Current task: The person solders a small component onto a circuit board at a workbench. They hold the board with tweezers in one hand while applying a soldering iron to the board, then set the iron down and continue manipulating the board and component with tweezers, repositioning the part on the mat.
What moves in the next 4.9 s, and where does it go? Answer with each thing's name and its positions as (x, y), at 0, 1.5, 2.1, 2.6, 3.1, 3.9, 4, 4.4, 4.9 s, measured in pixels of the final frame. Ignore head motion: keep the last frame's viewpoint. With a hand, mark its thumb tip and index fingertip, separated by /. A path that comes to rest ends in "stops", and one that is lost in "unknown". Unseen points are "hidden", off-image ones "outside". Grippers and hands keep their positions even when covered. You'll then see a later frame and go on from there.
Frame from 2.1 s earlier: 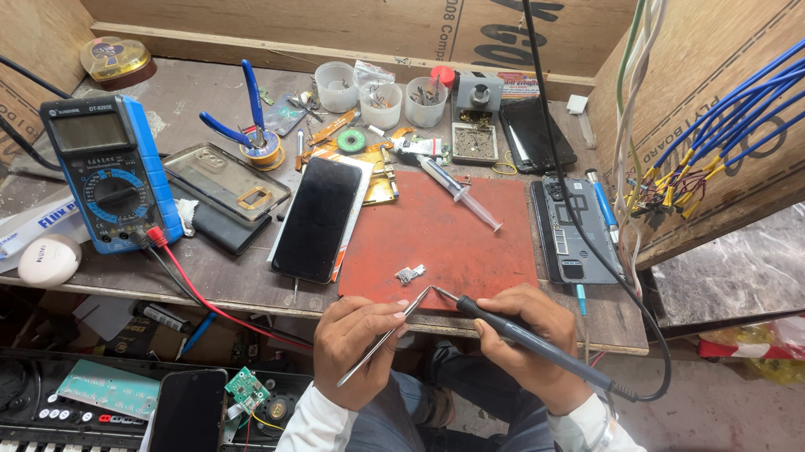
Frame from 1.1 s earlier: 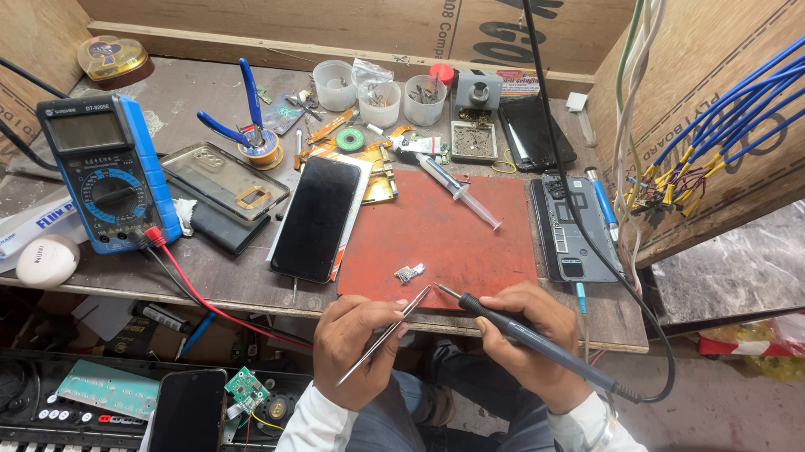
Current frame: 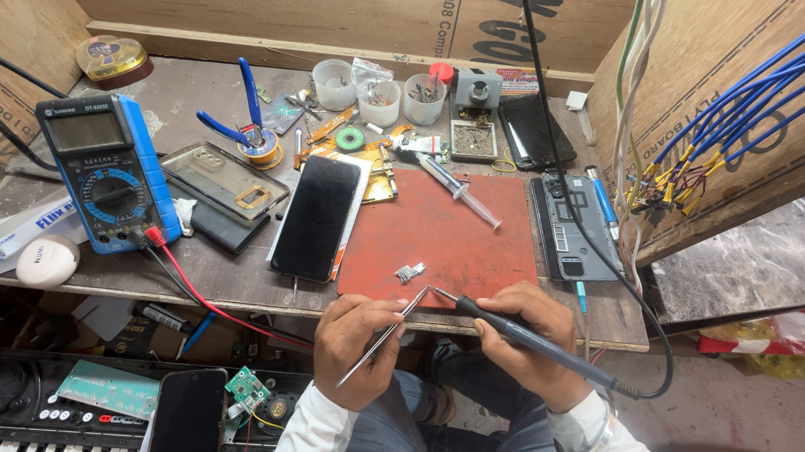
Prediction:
grey soldering iron: (530, 339) (533, 342) (533, 343) (533, 343) (536, 341) (515, 319) stops
right hand: (479, 323)/(483, 304) (483, 325)/(486, 304) (482, 327)/(485, 305) (483, 327)/(484, 305) (486, 321)/(491, 300) (479, 292)/(471, 276) (481, 293)/(474, 277) (479, 297)/(471, 282) (478, 298)/(471, 284)

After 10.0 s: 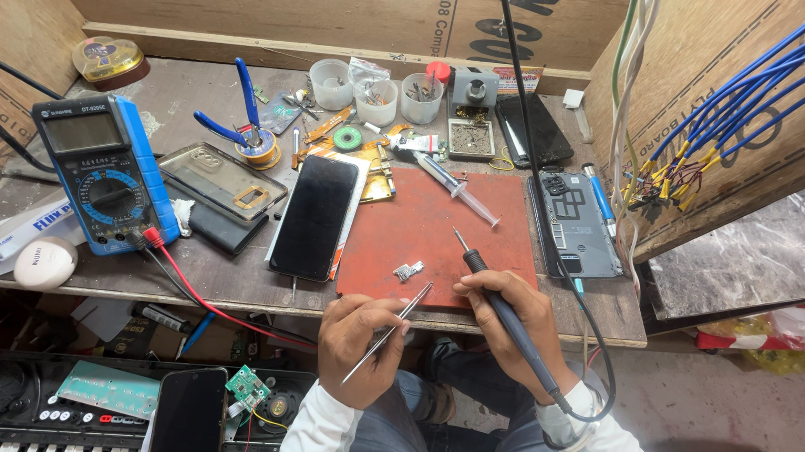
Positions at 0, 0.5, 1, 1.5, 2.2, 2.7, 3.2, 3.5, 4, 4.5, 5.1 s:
grey soldering iron: (508, 320) (508, 318) (509, 317) (509, 318) (509, 319) (509, 321) (509, 321) (509, 320) (520, 319) (545, 313) (539, 324)
right hand: (476, 296)/(468, 281) (475, 295)/(467, 280) (476, 295)/(466, 279) (477, 294)/(467, 281) (478, 294)/(468, 280) (475, 296)/(467, 282) (477, 296)/(467, 282) (477, 296)/(467, 282) (482, 291)/(478, 266) (499, 300)/(492, 277) (486, 313)/(484, 289)

